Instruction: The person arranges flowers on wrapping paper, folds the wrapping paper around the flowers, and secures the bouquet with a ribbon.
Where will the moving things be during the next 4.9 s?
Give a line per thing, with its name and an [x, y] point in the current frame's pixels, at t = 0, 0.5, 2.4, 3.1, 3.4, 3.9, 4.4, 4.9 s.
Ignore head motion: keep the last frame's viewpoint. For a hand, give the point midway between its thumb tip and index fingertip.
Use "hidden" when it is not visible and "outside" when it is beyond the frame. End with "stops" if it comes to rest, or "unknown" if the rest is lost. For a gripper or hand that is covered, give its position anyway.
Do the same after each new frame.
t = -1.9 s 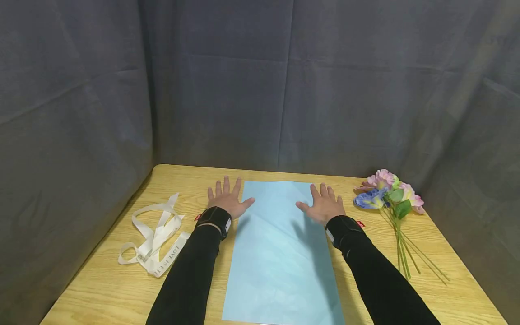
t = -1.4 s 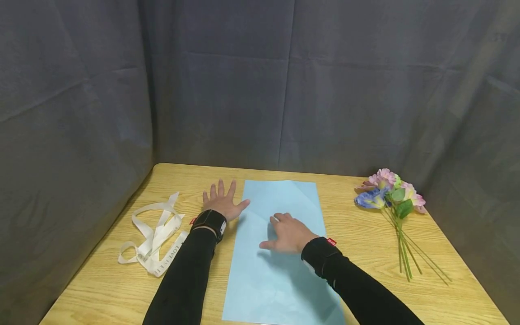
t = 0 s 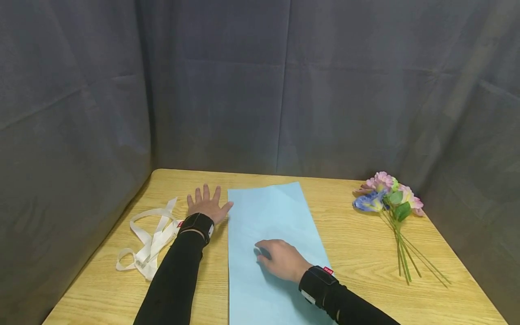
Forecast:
light blue wrapping paper: [276, 237] [276, 234] [296, 236] [289, 239] [288, 240] [288, 237] [283, 234] [283, 236]

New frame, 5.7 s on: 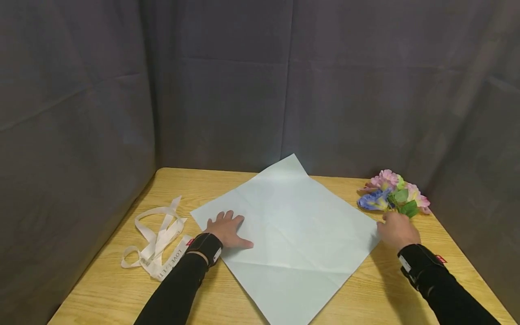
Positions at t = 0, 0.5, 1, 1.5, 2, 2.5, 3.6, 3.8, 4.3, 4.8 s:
white rose with green leaves: [407, 209] [407, 209] [407, 210] [400, 184] [371, 165] [316, 168] [281, 198] stops
right hand: [375, 223] [401, 239] [397, 231] [393, 206] [368, 191] [318, 194] [280, 220] [282, 218] [353, 216] [391, 229]

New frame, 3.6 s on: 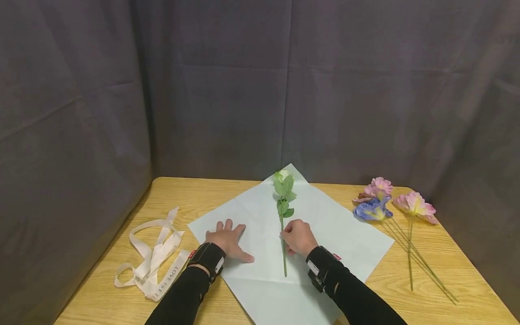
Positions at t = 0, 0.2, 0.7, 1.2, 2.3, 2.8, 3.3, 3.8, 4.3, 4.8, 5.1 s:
blue flower: [376, 213] [376, 213] [376, 213] [377, 213] [334, 181] [295, 189] [287, 196] stops
smaller pink flower: [414, 209] [414, 209] [414, 209] [414, 209] [414, 209] [414, 209] [414, 209] [414, 209] [414, 209] [413, 208] [409, 187]
right hand: [282, 231] [284, 228] [357, 225] [397, 239] [335, 208] [295, 214] [287, 224] [318, 215] [387, 231] [398, 242] [391, 229]

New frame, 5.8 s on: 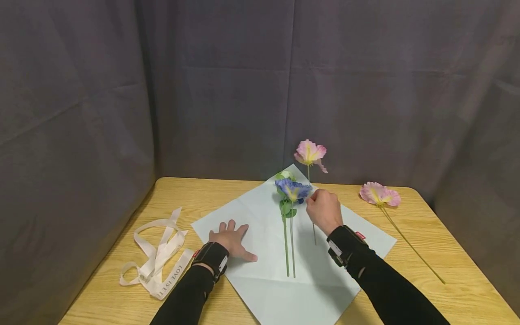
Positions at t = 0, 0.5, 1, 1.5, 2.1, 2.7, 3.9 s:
smaller pink flower: [309, 156] [277, 177] [263, 192] stops
larger pink flower: [379, 197] [379, 197] [379, 197] [379, 197] [379, 197] [379, 197] [367, 191]
right hand: [306, 200] [282, 217] [280, 226] [279, 222] [304, 214] [378, 226] [390, 238]

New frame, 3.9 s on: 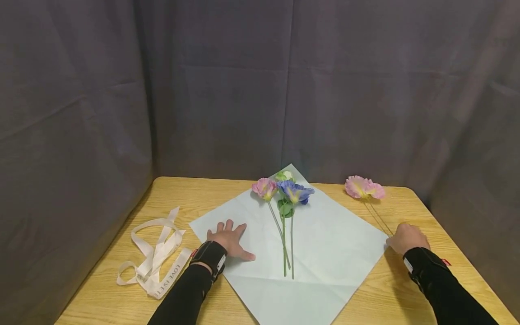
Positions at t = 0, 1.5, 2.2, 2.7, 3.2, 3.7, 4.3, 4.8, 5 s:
larger pink flower: [364, 190] [292, 173] [286, 176] stops
right hand: [386, 237] [289, 225] [288, 227] [307, 237] [318, 273] [318, 271] [318, 272] [325, 264] [325, 255]

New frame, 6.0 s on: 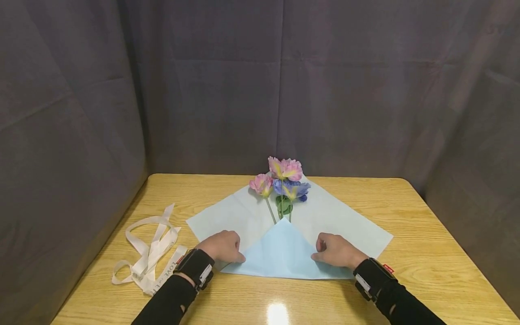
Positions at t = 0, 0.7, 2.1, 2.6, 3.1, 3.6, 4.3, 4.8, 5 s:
left hand: [241, 252] [241, 242] [269, 258] [269, 260] [272, 260] [287, 272] [263, 274] [286, 272] [292, 274]
right hand: [314, 249] [314, 249] [281, 273] [296, 279] [300, 275] [287, 274] stops

